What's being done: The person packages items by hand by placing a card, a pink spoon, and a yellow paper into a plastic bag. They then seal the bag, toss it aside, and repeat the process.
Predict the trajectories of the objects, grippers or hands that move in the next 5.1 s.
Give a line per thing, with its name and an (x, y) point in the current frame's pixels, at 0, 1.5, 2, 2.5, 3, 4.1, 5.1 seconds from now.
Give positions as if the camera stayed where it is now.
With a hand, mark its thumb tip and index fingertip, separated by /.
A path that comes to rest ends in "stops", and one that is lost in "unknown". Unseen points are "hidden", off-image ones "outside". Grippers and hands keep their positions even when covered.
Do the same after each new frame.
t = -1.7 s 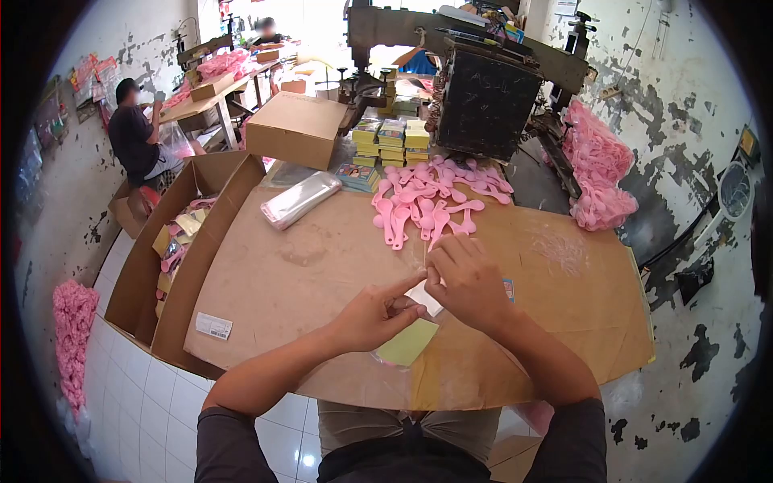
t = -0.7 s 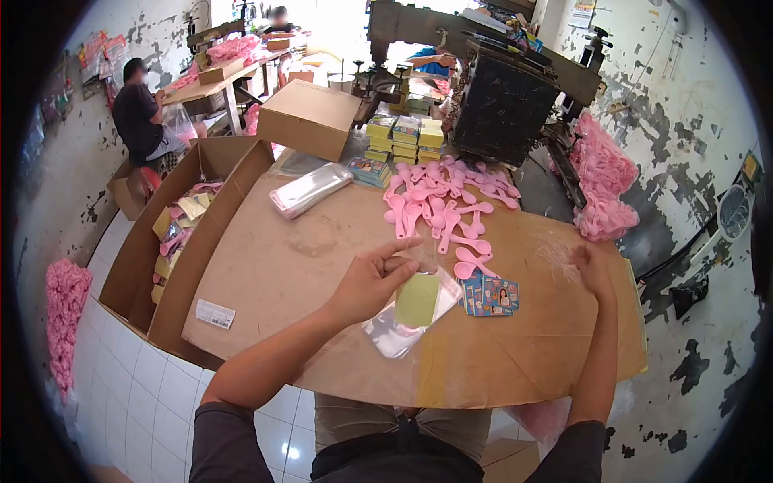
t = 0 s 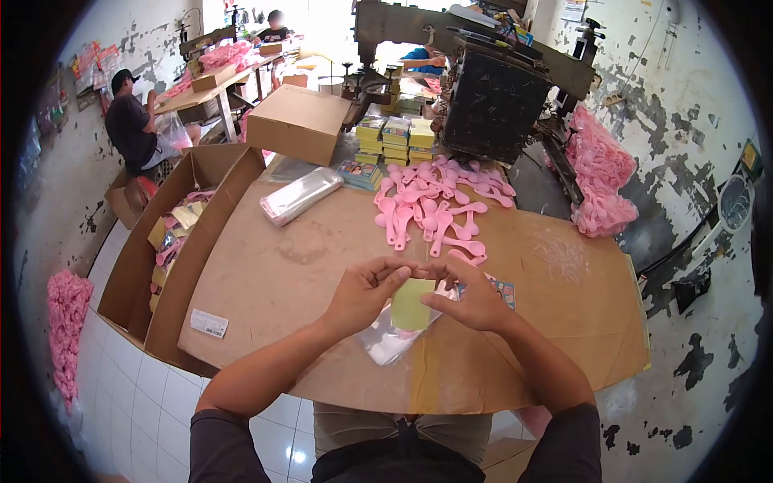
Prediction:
clear bag with yellow-backed card and spoon: (412, 303) (423, 304) (425, 305) (423, 308) (421, 311) (421, 302) (416, 277)
left hand: (406, 271)/(416, 265) (408, 278)/(418, 271) (409, 281)/(419, 274) (405, 282)/(417, 276) (410, 289)/(418, 279) (406, 279)/(416, 269) (403, 273)/(403, 254)
right hand: (425, 301)/(423, 269) (441, 281)/(434, 274) (442, 279)/(435, 276) (446, 280)/(435, 278) (441, 290)/(433, 283) (438, 302)/(436, 277) (457, 267)/(451, 260)

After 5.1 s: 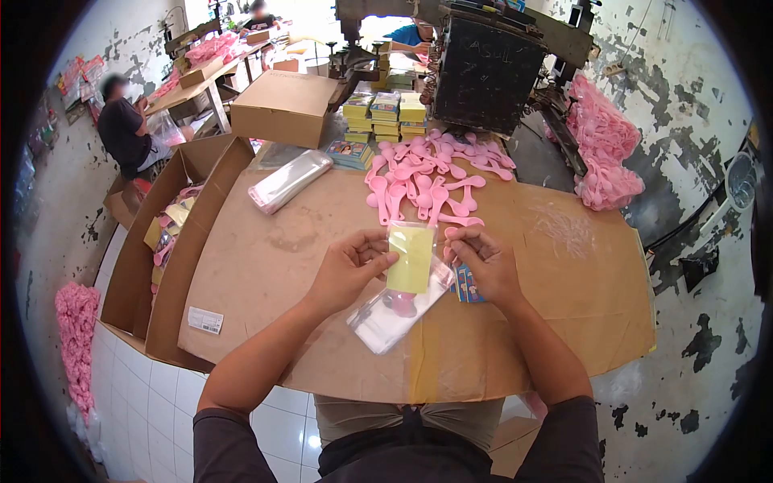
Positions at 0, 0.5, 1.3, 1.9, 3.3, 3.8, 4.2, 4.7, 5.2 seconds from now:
clear plastic bag: hidden hidden (395, 305) (406, 305) (380, 279) stops
blue picture card with yellow back: hidden hidden hidden hidden (439, 230) (410, 254) (401, 257) (383, 275) (387, 277)
pink plastic spoon: (462, 239) (462, 239) (462, 239) (462, 239) hidden hidden hidden (465, 237) (436, 237)
left hand: (394, 256)/(394, 236) (395, 259)/(397, 239) (245, 178)/(258, 171) (414, 284)/(404, 267) (395, 253)/(388, 229) (400, 266)/(400, 237) (394, 257)/(397, 238) (386, 247)/(390, 238) (392, 252)/(395, 239)
right hand: (452, 247)/(445, 240) (436, 264)/(433, 264) (561, 225)/(544, 242) (546, 245)/(547, 229) (446, 232)/(441, 208) (427, 244)/(424, 227) (424, 249)/(423, 243) (478, 245)/(480, 236) (449, 243)/(444, 231)

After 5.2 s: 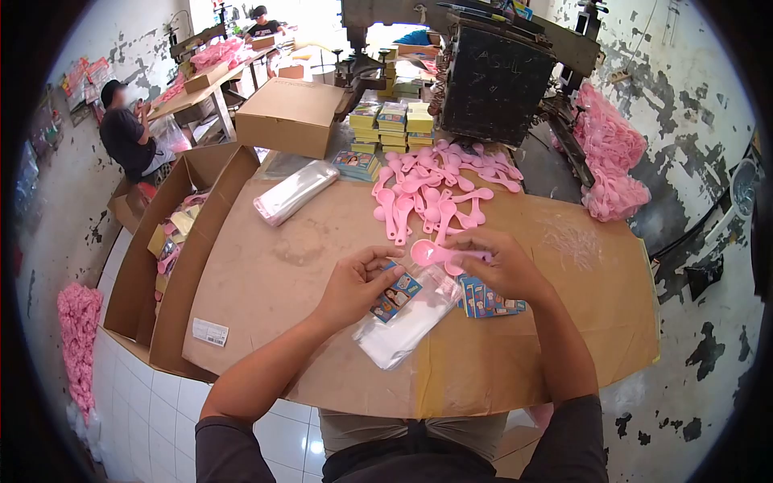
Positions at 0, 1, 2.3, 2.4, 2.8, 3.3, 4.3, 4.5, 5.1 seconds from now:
clear plastic bag: (391, 299) (448, 257) (434, 263) (432, 262) (426, 233) (462, 235) (463, 221) (462, 224) (459, 227)
blue picture card with yellow back: (395, 295) (447, 248) (431, 265) (429, 264) (423, 236) (454, 236) (457, 221) stops
pink plastic spoon: (444, 254) (444, 270) (405, 287) (407, 294) hidden hidden hidden hidden hidden
left hand: (400, 270)/(403, 256) (460, 226)/(476, 202) (438, 233)/(447, 205) (433, 229)/(445, 206) (421, 201)/(434, 184) (447, 192)/(451, 160) (434, 183)/(443, 171) (423, 196)/(437, 181) (429, 196)/(439, 182)
right hand: (459, 261)/(453, 249) (488, 222)/(480, 213) (458, 197)/(462, 187) (476, 181)/(485, 177) (595, 209)/(597, 203) (469, 222)/(458, 181) (484, 190)/(476, 177) (488, 192)/(475, 179) (482, 202)/(472, 183)

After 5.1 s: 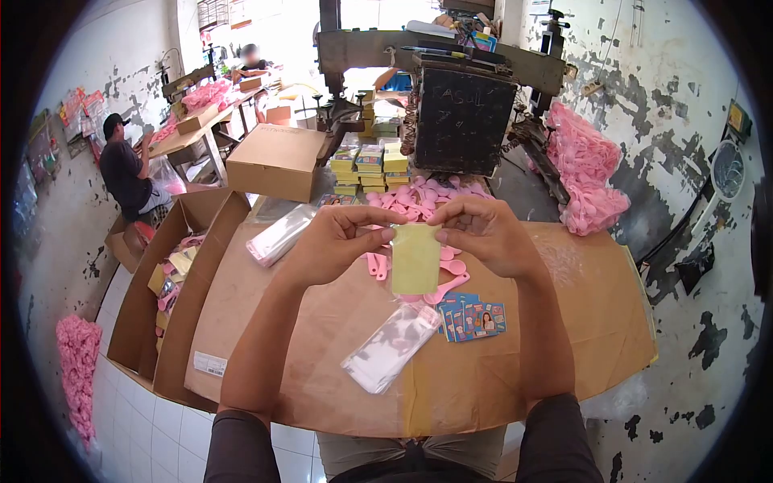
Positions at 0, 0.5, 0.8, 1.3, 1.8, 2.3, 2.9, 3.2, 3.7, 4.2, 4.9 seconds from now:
clear plastic bag: (415, 260) (414, 248) (390, 232) hidden hidden hidden hidden hidden hidden hidden hidden
blue picture card with yellow back: (415, 258) (414, 247) (390, 230) hidden hidden hidden hidden hidden hidden hidden hidden
clear plastic bag: hidden hidden (389, 344) (389, 344) (386, 344) (380, 338) (354, 290) (345, 293) (369, 292) (378, 292) (377, 275)
blue picture card with yellow back: hidden hidden hidden hidden (456, 314) (449, 305) (435, 310) (449, 244) (422, 260) (427, 263) (386, 264)
left hand: (392, 235)/(402, 221) (393, 230)/(397, 202) (367, 232)/(372, 215) (274, 180)/(280, 179) (397, 322)/(391, 307) (394, 316)/(393, 306) (367, 267)/(374, 257) (384, 248)/(390, 215) (404, 266)/(409, 234) (406, 268)/(411, 230) (395, 238)/(397, 227)
right hand: (439, 236)/(430, 219) (433, 251)/(424, 227) (437, 228)/(429, 207) (457, 250)/(457, 237) (482, 309)/(476, 297) (464, 294)/(454, 288) (441, 303)/(430, 297) (453, 227)/(445, 207) (429, 250)/(417, 235) (419, 248)/(417, 229) (437, 232)/(435, 231)

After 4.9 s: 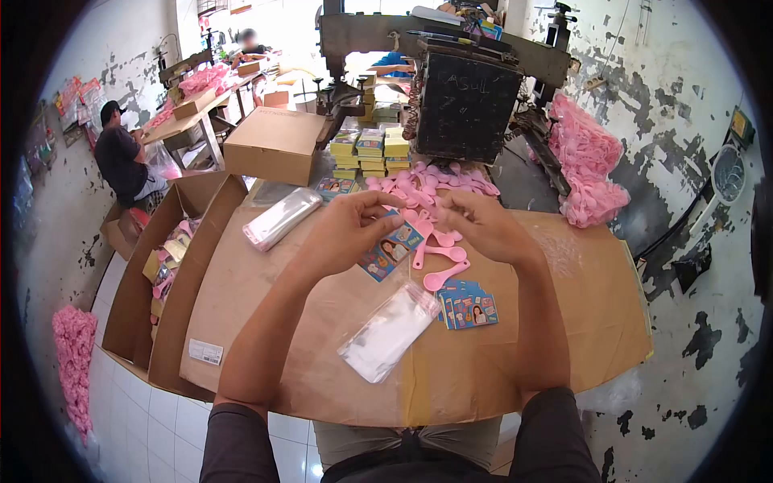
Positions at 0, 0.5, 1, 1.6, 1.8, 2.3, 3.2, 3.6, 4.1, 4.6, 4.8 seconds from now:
clear plastic bag: (380, 260) (377, 246) (375, 246) (393, 278) (391, 290) (434, 254) (421, 280) (409, 280) (406, 262) (437, 256) (435, 258)
blue picture card with yellow back: (389, 249) (382, 240) (379, 243) (382, 284) (384, 296) (429, 266) (417, 284) (405, 285) (405, 266) (433, 257) (431, 258)
pink plastic spoon: (443, 275) (441, 269) (436, 229) (418, 261) (413, 266) hidden hidden hidden hidden hidden hidden
left hand: (399, 222)/(401, 211) (393, 215)/(392, 204) (397, 221)/(394, 209) (423, 248)/(427, 241) (421, 251)/(436, 242) (421, 264)/(437, 226) (420, 243)/(425, 216) (418, 247)/(422, 224) (405, 214)/(406, 198) (411, 213)/(415, 195) (411, 216)/(416, 204)
right hand: (442, 217)/(438, 216) (445, 270)/(447, 265) (451, 235)/(447, 230) (442, 219)/(409, 192) (464, 223)/(432, 190) (451, 221)/(448, 214) (438, 222)/(439, 207) (471, 191)/(477, 184) (564, 195)/(563, 172) (451, 226)/(442, 198) (451, 224)/(442, 202)

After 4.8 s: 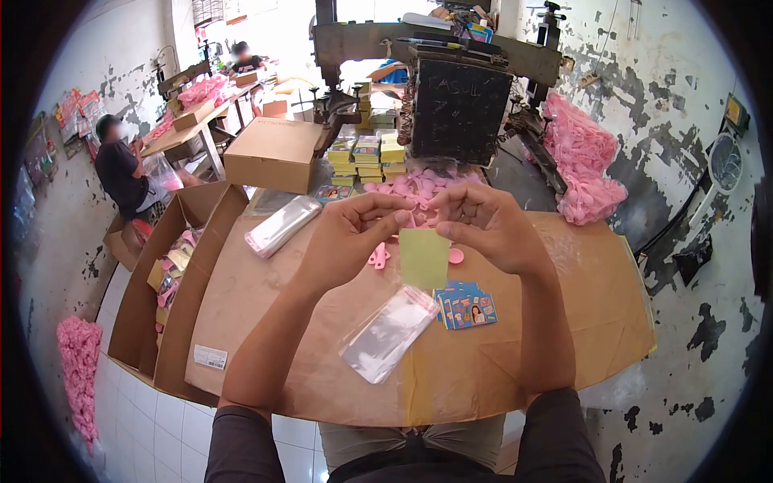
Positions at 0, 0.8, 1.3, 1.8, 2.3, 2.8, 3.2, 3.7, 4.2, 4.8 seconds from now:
clear plastic bag: (424, 256) (418, 256) (414, 245) (274, 153) hidden hidden hidden hidden hidden hidden
blue picture card with yellow back: (424, 258) (417, 260) (414, 245) (274, 153) hidden hidden hidden hidden hidden hidden
clear plastic bag: hidden hidden (387, 333) (387, 333) (387, 333) (387, 333) (383, 332) (386, 331) (384, 326) (378, 287)
blue picture card with yellow back: hidden hidden hidden (474, 311) (474, 311) (474, 311) (468, 299) (468, 292) (465, 281) (449, 250)
left hand: (403, 218)/(408, 207) (387, 214)/(397, 206) (389, 207)/(393, 186) (248, 161)/(259, 160) (385, 280)/(373, 281) (396, 302)/(387, 296) (391, 292)/(386, 288) (393, 294)/(390, 287) (397, 287)/(399, 285) (400, 258)/(402, 248)
right hand: (441, 224)/(432, 204) (445, 216)/(435, 208) (433, 235)/(423, 213) (437, 222)/(427, 204) (469, 286)/(464, 273) (467, 298)/(460, 284) (459, 293)/(448, 266) (459, 304)/(443, 266) (473, 279)/(477, 264) (463, 242)/(454, 228)

